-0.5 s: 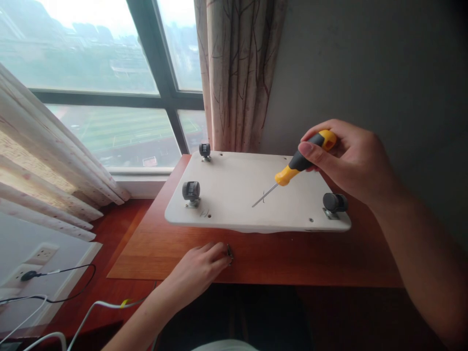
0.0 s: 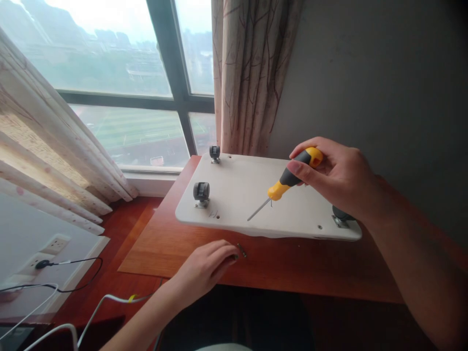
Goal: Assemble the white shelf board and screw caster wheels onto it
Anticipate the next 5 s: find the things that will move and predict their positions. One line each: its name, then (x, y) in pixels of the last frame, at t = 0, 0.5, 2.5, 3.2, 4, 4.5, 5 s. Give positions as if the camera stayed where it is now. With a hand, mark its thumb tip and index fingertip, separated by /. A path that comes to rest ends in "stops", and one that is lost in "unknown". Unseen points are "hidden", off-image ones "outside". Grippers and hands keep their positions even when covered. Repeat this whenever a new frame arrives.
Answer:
yellow and black screwdriver: (285, 182) (249, 176) (201, 171) (197, 170) (216, 171) (209, 176) (211, 174)
small metal screw: (238, 255) (215, 216) (222, 217) (226, 216) (231, 218) stops
left hand: (232, 258)/(238, 257) (214, 216)/(217, 214) (211, 174)/(188, 126) (203, 149)/(188, 124) (215, 150)/(212, 124) (205, 146)/(207, 136) unknown
right hand: (284, 172)/(291, 164) (245, 159)/(256, 151) (369, 160)/(349, 156) (357, 220)/(346, 214) (353, 225)/(345, 214) stops

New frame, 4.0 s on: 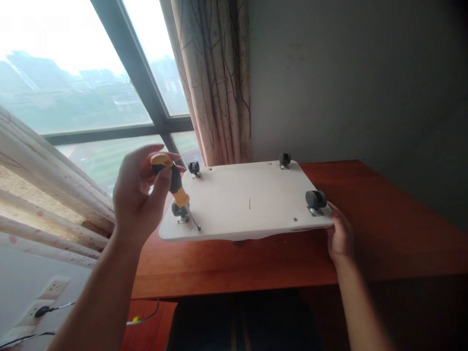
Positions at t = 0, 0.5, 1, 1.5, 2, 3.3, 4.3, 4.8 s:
left hand: (173, 172)/(165, 151) (160, 171)/(162, 162) unknown

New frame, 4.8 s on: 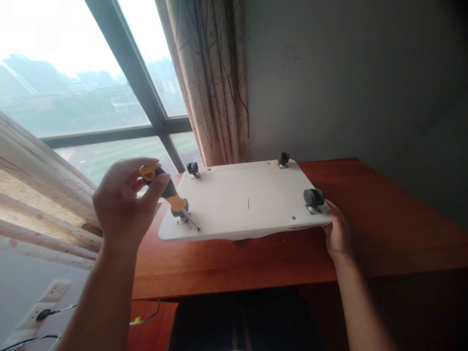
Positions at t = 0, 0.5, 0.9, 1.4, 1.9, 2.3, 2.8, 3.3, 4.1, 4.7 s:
yellow and black screwdriver: (170, 195) (173, 194) (181, 195) (172, 198) (176, 197) (171, 197) (175, 198) (175, 192) (172, 195) (159, 168)
small metal screw: hidden hidden hidden hidden hidden hidden hidden hidden (238, 246) (228, 226)
left hand: (171, 179)/(154, 164) (165, 177)/(159, 162) (170, 179)/(168, 161) (166, 179)/(156, 165) (174, 191)/(159, 162) (167, 186)/(155, 161) (169, 192)/(163, 167) (171, 181)/(160, 155) (171, 187)/(164, 160) (152, 151)/(132, 132)

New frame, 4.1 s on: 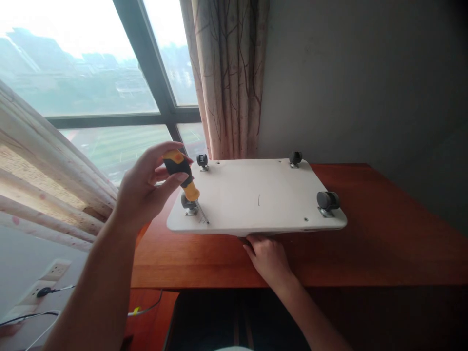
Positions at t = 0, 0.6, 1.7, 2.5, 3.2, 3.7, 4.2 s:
yellow and black screwdriver: (187, 185) (175, 155) (199, 134) (204, 131) (208, 132) hidden hidden
small metal screw: (244, 242) (240, 221) (215, 162) (219, 161) (219, 161) hidden hidden
left hand: (187, 177)/(182, 147) (169, 136)/(149, 113) (198, 122)/(190, 103) (202, 115)/(196, 105) (208, 122)/(206, 105) unknown
right hand: (247, 245)/(246, 243) (241, 215)/(236, 217) (275, 147)/(271, 143) (343, 194)/(336, 195) (340, 197)/(335, 200) (339, 198)/(331, 196) (339, 199)/(332, 197)

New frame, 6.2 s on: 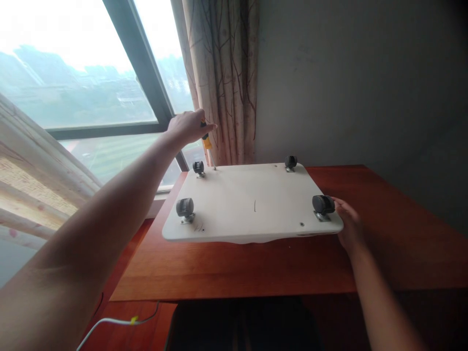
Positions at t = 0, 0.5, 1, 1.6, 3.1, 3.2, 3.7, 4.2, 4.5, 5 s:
left hand: (210, 129)/(205, 123) (211, 131)/(204, 122) (211, 134)/(204, 120) (213, 135)/(210, 122) (214, 134)/(206, 128) (212, 137)/(209, 132) (213, 134)/(213, 121) (210, 131)/(210, 124) stops

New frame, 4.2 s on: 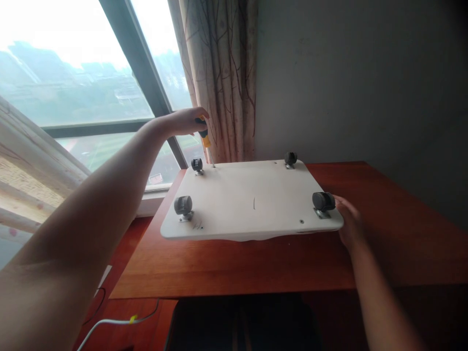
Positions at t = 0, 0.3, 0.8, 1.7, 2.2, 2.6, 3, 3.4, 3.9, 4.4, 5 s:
yellow and black screwdriver: (205, 137) (203, 138) (205, 138) (205, 138) (203, 139) (201, 140) (202, 140) (210, 125) (326, 258) (379, 231) (345, 228)
left hand: (208, 128)/(209, 121) (208, 125)/(205, 122) (209, 127)/(207, 121) (208, 130)/(205, 121) (206, 133)/(203, 130) (207, 132)/(195, 133) (203, 134)/(206, 126) (204, 114)/(194, 113) (298, 253)/(296, 240) (260, 285)/(268, 277) (211, 263)/(217, 261)
right hand: (334, 202)/(328, 198) (335, 201)/(328, 198) (335, 202)/(328, 198) (335, 201)/(329, 199) (335, 201)/(329, 199) (335, 202)/(329, 199) (335, 202)/(329, 199) (348, 200)/(346, 197) (299, 264)/(296, 238) (369, 238)/(364, 235) (334, 225)/(340, 231)

